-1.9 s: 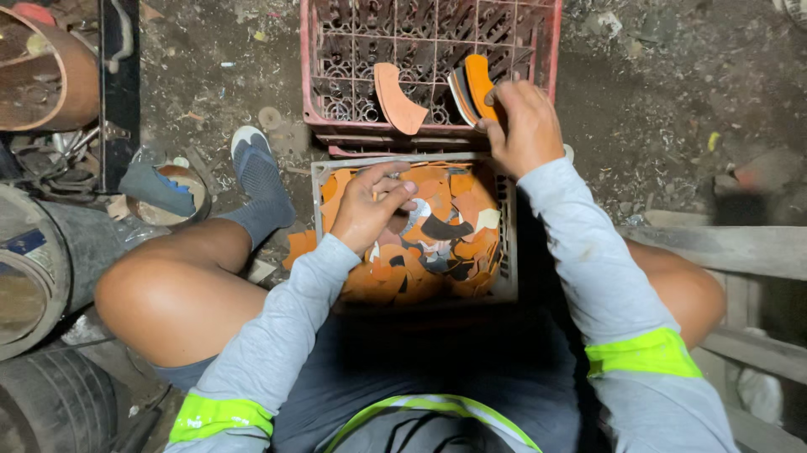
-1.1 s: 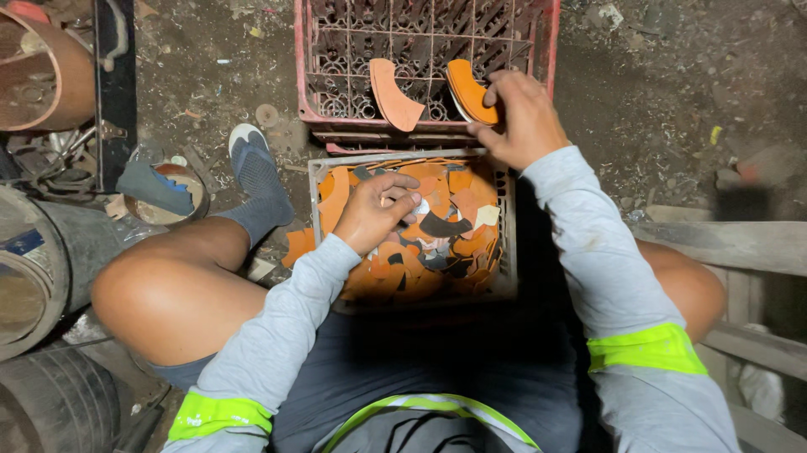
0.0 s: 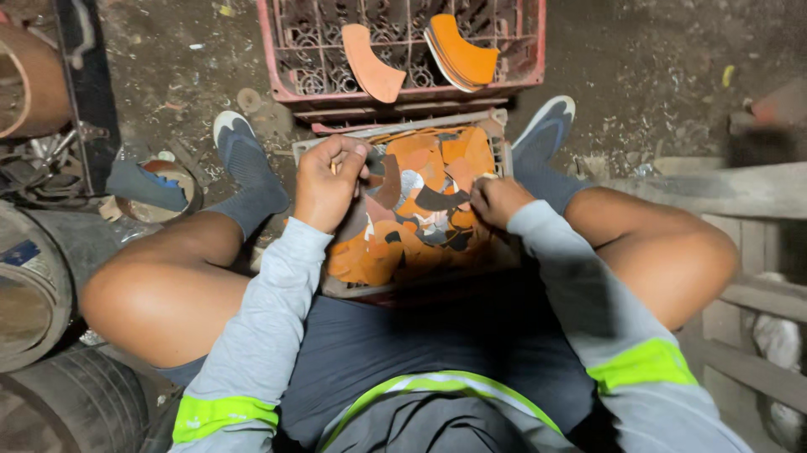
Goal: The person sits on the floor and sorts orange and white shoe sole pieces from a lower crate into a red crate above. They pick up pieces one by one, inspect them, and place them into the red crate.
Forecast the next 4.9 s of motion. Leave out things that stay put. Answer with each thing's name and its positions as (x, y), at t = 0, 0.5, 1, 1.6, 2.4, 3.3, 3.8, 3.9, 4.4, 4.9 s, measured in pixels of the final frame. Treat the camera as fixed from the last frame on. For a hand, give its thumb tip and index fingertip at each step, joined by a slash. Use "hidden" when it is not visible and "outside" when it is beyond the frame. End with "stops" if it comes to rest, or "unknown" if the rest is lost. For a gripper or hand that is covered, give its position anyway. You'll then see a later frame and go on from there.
bunch of grey-backed orange sole pieces: hidden hidden (433, 189) (389, 167) (398, 206) (392, 191) (402, 210) (403, 203) (403, 175) (402, 188)
dark-backed curved sole piece: hidden hidden hidden hidden (459, 198) (440, 191) (427, 211) (426, 210) hidden hidden
white curved sole piece: hidden hidden hidden hidden (459, 176) (467, 170) (476, 165) stops
left hand: (362, 151)/(368, 155) (381, 183)/(381, 180) (416, 194)/(410, 169) (391, 182)/(386, 168) (434, 237)/(431, 226) (376, 179)/(381, 171) (404, 197)/(410, 211) (409, 204)/(407, 218) (396, 175)/(386, 147) (378, 160)/(389, 151)
right hand: (471, 192)/(473, 191) (451, 198)/(452, 176) (447, 188)/(452, 181) (433, 245)/(441, 236) (472, 176)/(482, 174) (442, 179)/(434, 175) (427, 207)/(422, 182) (422, 207)/(420, 188) (416, 207)/(413, 186) (417, 222)/(417, 200)

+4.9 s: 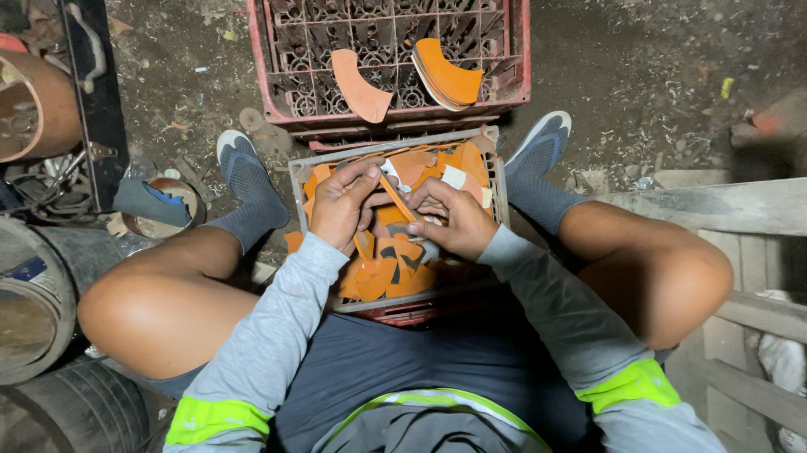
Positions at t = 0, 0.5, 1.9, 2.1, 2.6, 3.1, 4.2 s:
bunch of grey-backed orange sole pieces: (396, 198) (395, 194) (388, 217) (411, 232) (406, 201) (405, 200) (382, 207)
left hand: (372, 171)/(384, 162) (374, 172)/(385, 155) (392, 209)/(399, 182) (418, 229)/(428, 203) (405, 199)/(401, 168) (406, 198)/(400, 170) (386, 197)/(380, 172)
right hand: (411, 230)/(411, 209) (404, 237)/(417, 223) (458, 210)/(446, 208) (439, 216)/(430, 212) (412, 222)/(416, 201) (405, 233)/(410, 204) (439, 239)/(438, 228)

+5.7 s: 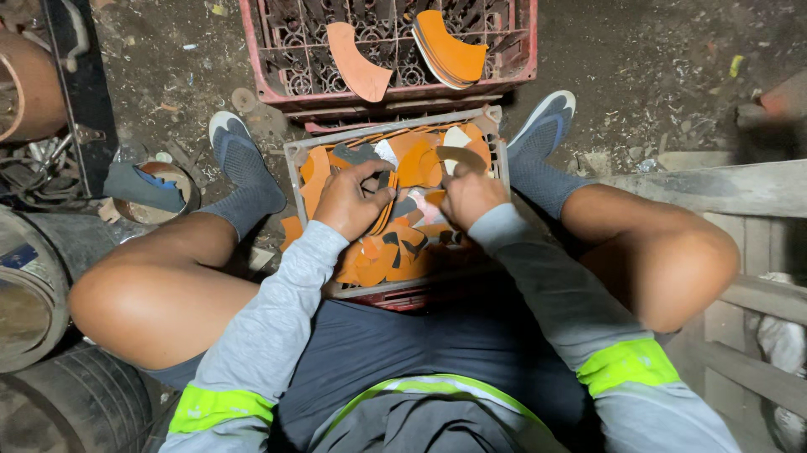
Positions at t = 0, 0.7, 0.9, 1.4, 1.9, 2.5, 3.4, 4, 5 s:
bunch of grey-backed orange sole pieces: (387, 201) (409, 206) (410, 202) (400, 178) (401, 173) (413, 168) (394, 178) stops
left hand: (390, 193)/(391, 170) (410, 197)/(416, 174) (409, 194)/(412, 169) (389, 168)/(389, 148) (379, 162)/(382, 155) (380, 168)/(381, 153) (375, 157)/(384, 145) (390, 166)/(393, 141) (381, 161)/(388, 139)
right hand: (450, 201)/(455, 190) (427, 186)/(421, 171) (419, 186)/(427, 178) (410, 218)/(415, 202) (417, 209)/(420, 194) (441, 167)/(440, 166) (406, 215)/(406, 186) (403, 226)/(403, 191) (403, 222)/(411, 209)

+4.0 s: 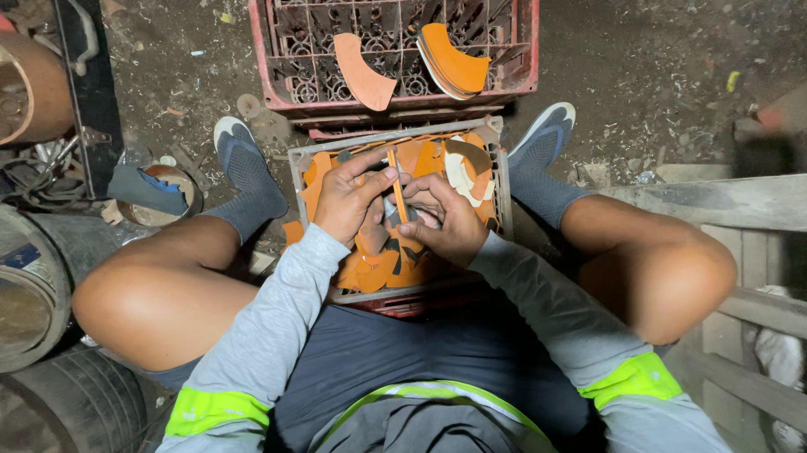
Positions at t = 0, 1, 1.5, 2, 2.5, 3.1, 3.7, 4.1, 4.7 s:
bunch of grey-backed orange sole pieces: (397, 186) (394, 184) (399, 187) (450, 80) (448, 57) (461, 62) stops
left hand: (392, 174)/(395, 149) (382, 169)/(390, 147) (384, 167)/(389, 148) (388, 169)/(387, 150) (401, 183)/(403, 175) (390, 177)/(394, 167) (405, 199)/(407, 194) (405, 204)/(402, 198) (416, 198)/(422, 188)
right hand: (403, 233)/(404, 198) (404, 229)/(412, 216) (413, 209)/(418, 203) (462, 130)/(474, 112) (468, 89)/(475, 63) (503, 211)/(510, 198) (476, 228)/(469, 210) (466, 218)/(468, 213) (436, 211)/(440, 183)

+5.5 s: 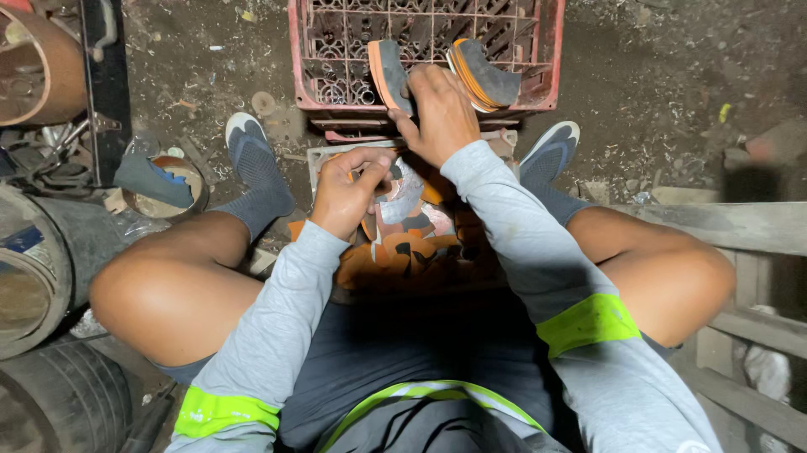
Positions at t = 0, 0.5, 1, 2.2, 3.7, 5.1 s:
bunch of dark-backed peach sole pieces: (391, 76) (399, 75) (410, 193) (408, 126) (400, 85) (400, 85)
bunch of orange and black sole pieces: hidden hidden hidden hidden (390, 181) (428, 205)
left hand: (382, 165)/(391, 159) (374, 152)/(381, 146) (390, 160)/(407, 152) (378, 157)/(388, 151) (394, 176)/(391, 177) (429, 197)/(430, 199)
right hand: (396, 114)/(412, 88) (409, 112)/(421, 94) (427, 228)/(422, 204) (421, 166)/(431, 142) (460, 190)/(455, 188) (439, 218)/(442, 185)

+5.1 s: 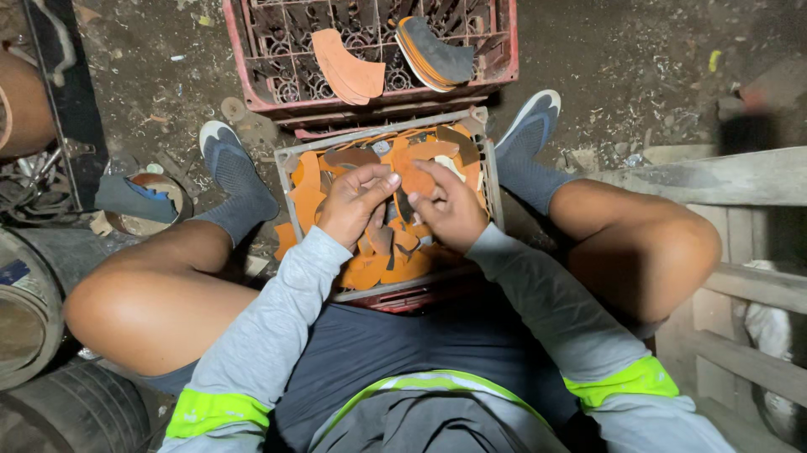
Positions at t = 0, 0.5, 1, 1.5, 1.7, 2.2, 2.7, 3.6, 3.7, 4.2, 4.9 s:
bunch of orange and black sole pieces: (397, 189) (405, 182) (411, 191) (389, 183) (390, 183) (390, 195) (369, 192) (379, 170) (380, 170) (387, 192) (385, 181)
left hand: (396, 181)/(399, 183) (383, 173)/(389, 179) (387, 174)/(404, 174) (375, 171)/(382, 155) (378, 170)/(385, 152) (375, 164)/(381, 155) (375, 171)/(375, 145) (367, 162)/(370, 138) (369, 166)/(368, 140) (387, 175)/(377, 159) (372, 168)/(373, 159)
right hand: (411, 201)/(412, 168) (423, 187)/(402, 185) (407, 200)/(409, 155) (404, 210)/(390, 173) (402, 217)/(392, 176) (405, 232)/(391, 190) (387, 144)/(386, 129) (402, 199)/(398, 171) (403, 203)/(401, 175) (415, 201)/(407, 183) (395, 222)/(394, 186)

